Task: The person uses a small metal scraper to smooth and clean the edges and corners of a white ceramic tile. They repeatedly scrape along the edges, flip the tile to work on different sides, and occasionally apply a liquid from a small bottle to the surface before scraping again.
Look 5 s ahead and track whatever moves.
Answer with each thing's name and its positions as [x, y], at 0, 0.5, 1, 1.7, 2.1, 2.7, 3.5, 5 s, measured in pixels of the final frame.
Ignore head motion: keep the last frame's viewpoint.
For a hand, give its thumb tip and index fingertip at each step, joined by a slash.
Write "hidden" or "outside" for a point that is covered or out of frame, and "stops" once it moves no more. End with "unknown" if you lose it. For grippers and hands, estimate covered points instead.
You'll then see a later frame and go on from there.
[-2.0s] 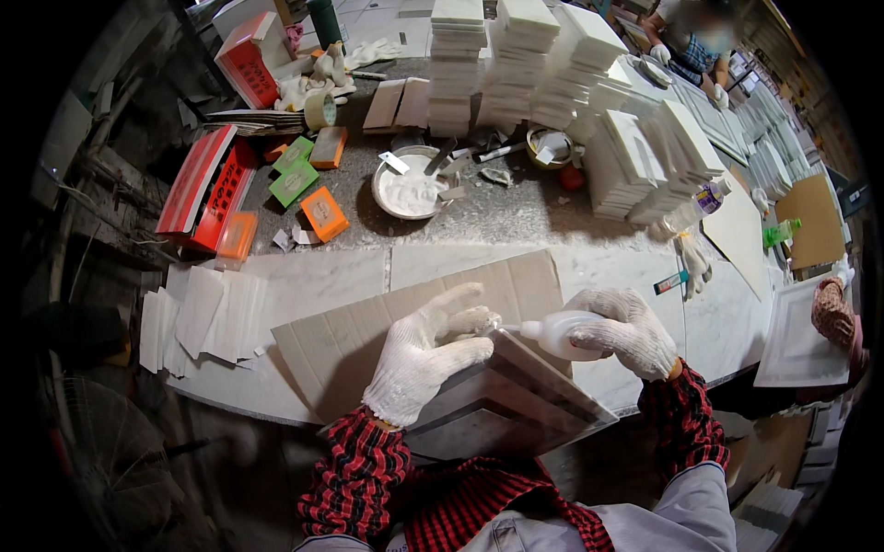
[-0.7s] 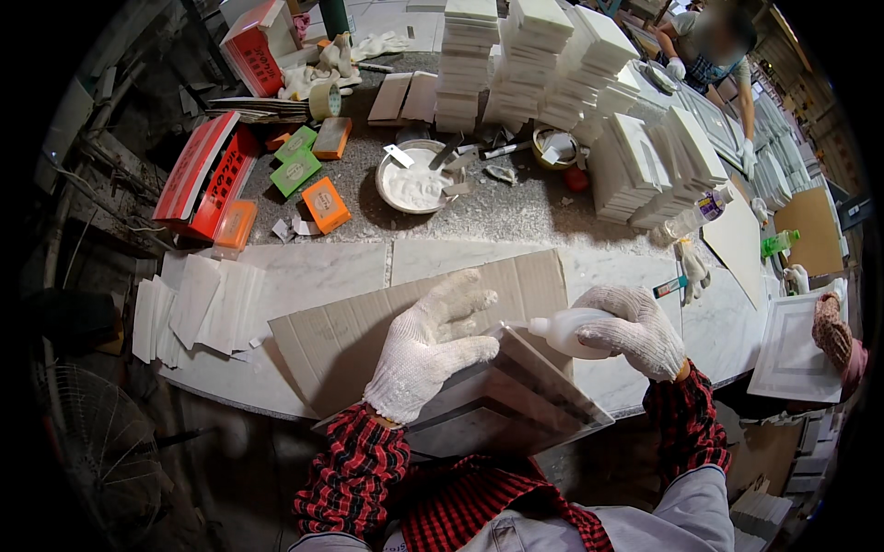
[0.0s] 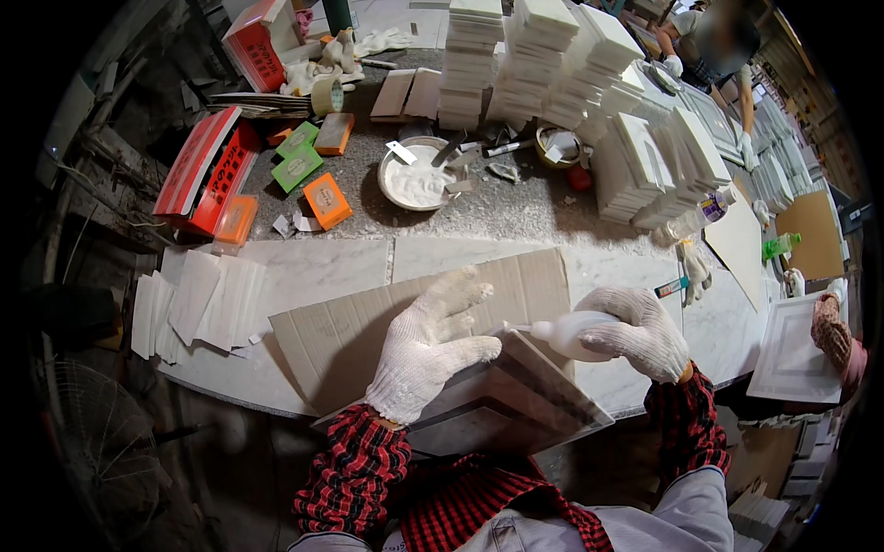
small white squeeze bottle with nozzle: [576, 335] [599, 317] [592, 244] [563, 219] hidden hidden hidden [569, 214]
small flat metal scraper blade: [459, 186] [459, 186] [459, 186] [459, 186] [459, 186] [455, 173] [467, 174] [537, 303]
left hand: [494, 347]/[468, 273] [493, 348]/[467, 275] [480, 348]/[456, 267] [476, 355]/[465, 265] [479, 362]/[469, 275] [486, 366]/[478, 275] [482, 364]/[475, 275] [473, 355]/[467, 274]
right hand: [585, 337]/[577, 324] [610, 325]/[595, 308] [593, 253]/[583, 247] [557, 225]/[566, 217] [546, 232]/[547, 218] [474, 169]/[465, 167] [485, 170]/[475, 168] [569, 292]/[550, 286]

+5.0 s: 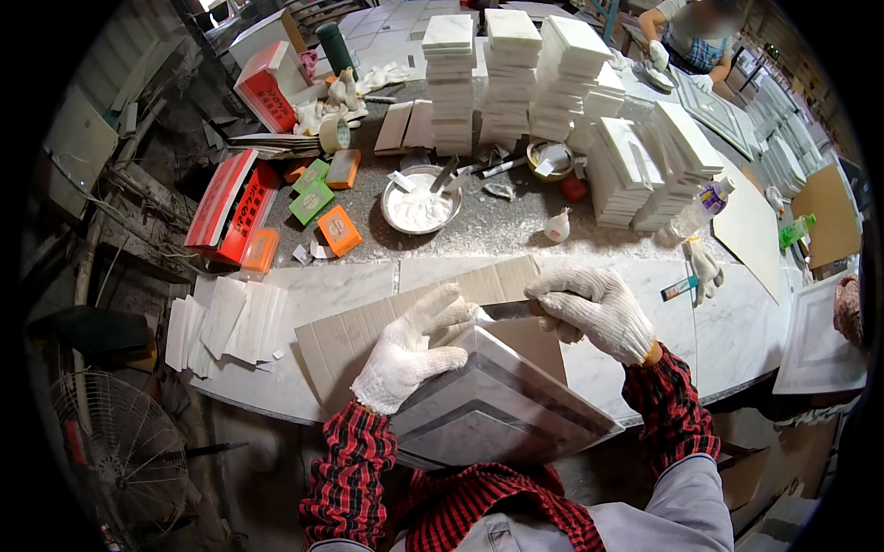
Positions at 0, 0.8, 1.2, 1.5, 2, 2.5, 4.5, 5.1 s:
white tile with grey square border pattern: [490, 414] [486, 410] [486, 414] [490, 418] [487, 422] [480, 429] [477, 424] [477, 423]
small flat metal scraper blade: [514, 309] [507, 298] [450, 189] [474, 250] [513, 355] [517, 337] [487, 328] [485, 326]
left hand: [460, 361]/[454, 287] [460, 367]/[452, 288] [462, 358]/[453, 288] [459, 345]/[448, 278] [448, 327]/[440, 271] [480, 314]/[467, 259] [461, 338]/[455, 316] [458, 336]/[453, 312]
right hand: [544, 296]/[529, 293] [539, 283]/[523, 284] [469, 184]/[458, 186] [475, 179]/[468, 169] [526, 382]/[535, 361] [527, 366]/[537, 344] [478, 354]/[506, 315] [478, 355]/[505, 317]

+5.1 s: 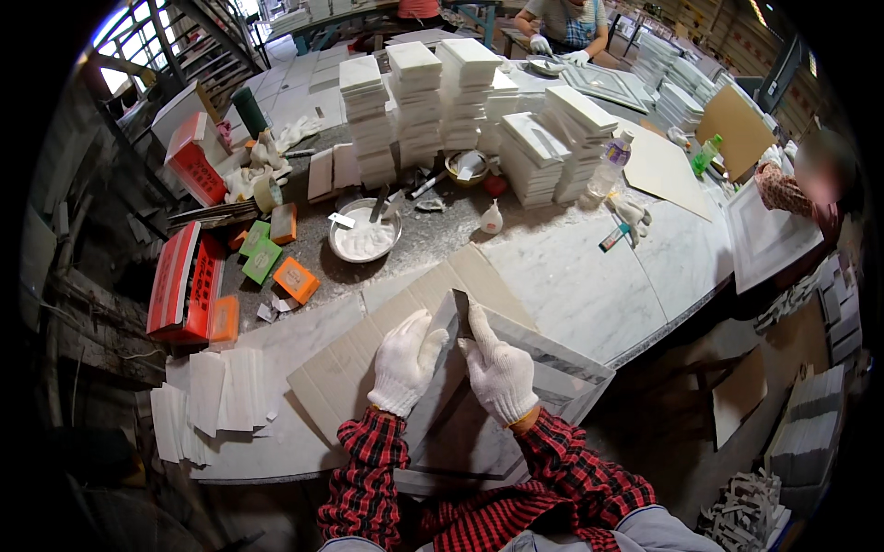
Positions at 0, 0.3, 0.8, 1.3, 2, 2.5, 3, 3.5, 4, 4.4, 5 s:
small flat metal scraper blade: [463, 315] [463, 316] [461, 320] [463, 320] [445, 297] [468, 328] [465, 339] [464, 317] [461, 313] [463, 313] [457, 319]
left hand: [441, 334]/[428, 316] [440, 332]/[431, 317] [436, 332]/[429, 320] [431, 333]/[432, 321] [427, 332]/[435, 326] [429, 333]/[431, 320] [419, 321]/[430, 318] [426, 329]/[426, 323] stops
right hand: [464, 345]/[476, 302] [459, 345]/[475, 305] [456, 349]/[476, 310] [451, 345]/[477, 310] [436, 331]/[463, 292] [460, 362]/[478, 327] [468, 375]/[476, 338] [456, 347]/[480, 305] [450, 345]/[479, 301] [453, 345]/[481, 304] [445, 348]/[475, 306]

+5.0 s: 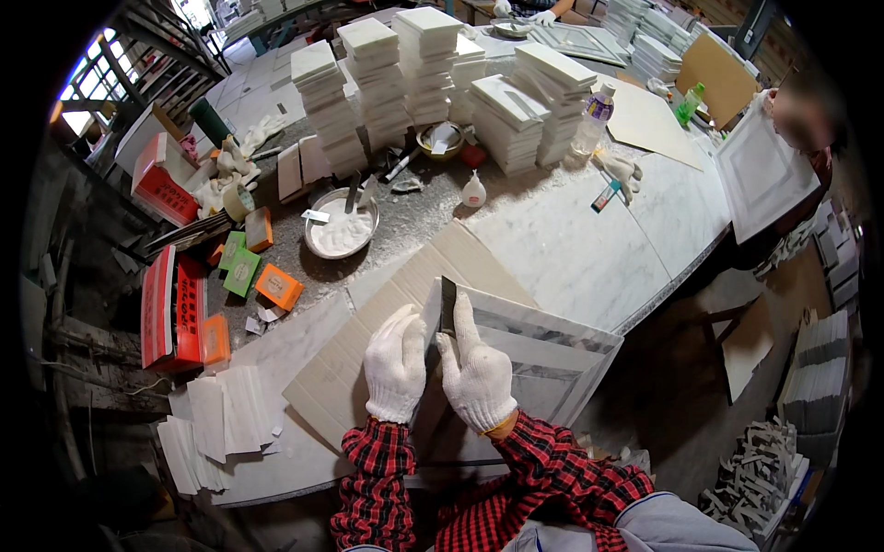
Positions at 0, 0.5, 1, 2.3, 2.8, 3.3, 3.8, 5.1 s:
white tile with grey square border pattern: [486, 389] [481, 384] [474, 393] [470, 405] [451, 391] [441, 395] [485, 383] [506, 347]
small flat metal scraper blade: [447, 306] [472, 285] [538, 221] [501, 234] [551, 236] [535, 264] [524, 251] [541, 298]
left hand: [415, 326]/[416, 317] [408, 321]/[419, 313] [369, 501]/[364, 491] [415, 475]/[395, 465] [335, 444]/[301, 442] [310, 419]/[277, 412] [376, 359]/[321, 347] [494, 323]/[450, 318]
right hand: [440, 339]/[466, 291] [467, 322]/[476, 283] [533, 258]/[544, 230] [513, 261]/[513, 236] [558, 262]/[556, 247] [546, 285]/[540, 272] [551, 246]/[536, 256] [547, 273]/[532, 283]

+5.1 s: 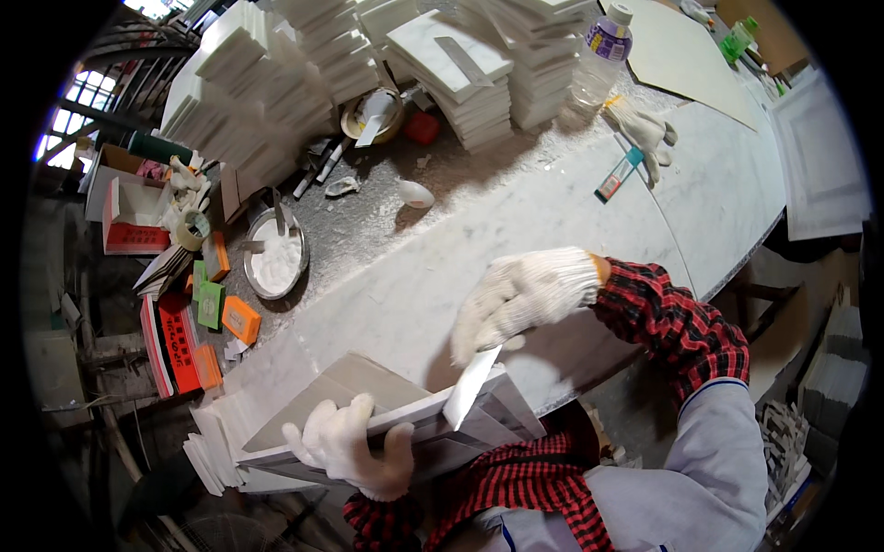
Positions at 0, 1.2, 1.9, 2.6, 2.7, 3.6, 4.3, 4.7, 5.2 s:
small flat metal scraper blade: [471, 386] [461, 367] [437, 380] [510, 361] [498, 290] [480, 352] [479, 358] stops
left hand: [406, 420]/[365, 401] [403, 415]/[353, 399] [404, 415]/[352, 397] [403, 413]/[349, 393] [401, 413]/[350, 394] [390, 413]/[343, 394] [393, 415]/[344, 397] stops
right hand: [484, 351]/[467, 357] [479, 332]/[459, 339] [452, 350]/[430, 356] [526, 325]/[500, 331] [542, 281]/[510, 274] [511, 386]/[470, 360] [517, 390]/[475, 362] [521, 396]/[474, 371] [522, 395]/[472, 368]

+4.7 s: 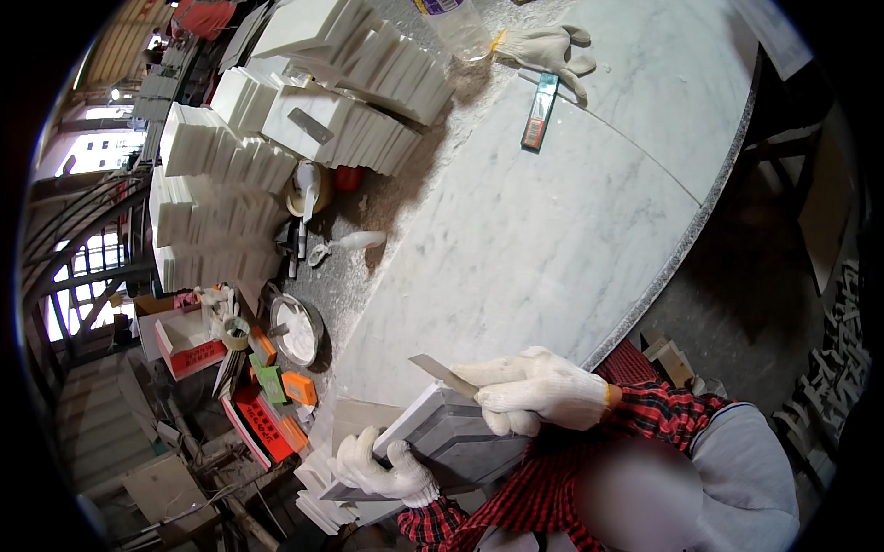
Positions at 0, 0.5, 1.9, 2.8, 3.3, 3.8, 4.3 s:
small flat metal scraper blade: [445, 375] [446, 378] [444, 376] [455, 384] [467, 359] [447, 370] [457, 369]
right hand: [489, 400]/[453, 383] [491, 398]/[451, 380] [486, 400]/[453, 375] [496, 399]/[454, 377] [503, 374]/[468, 356] [485, 383]/[456, 359] [491, 385]/[462, 366]

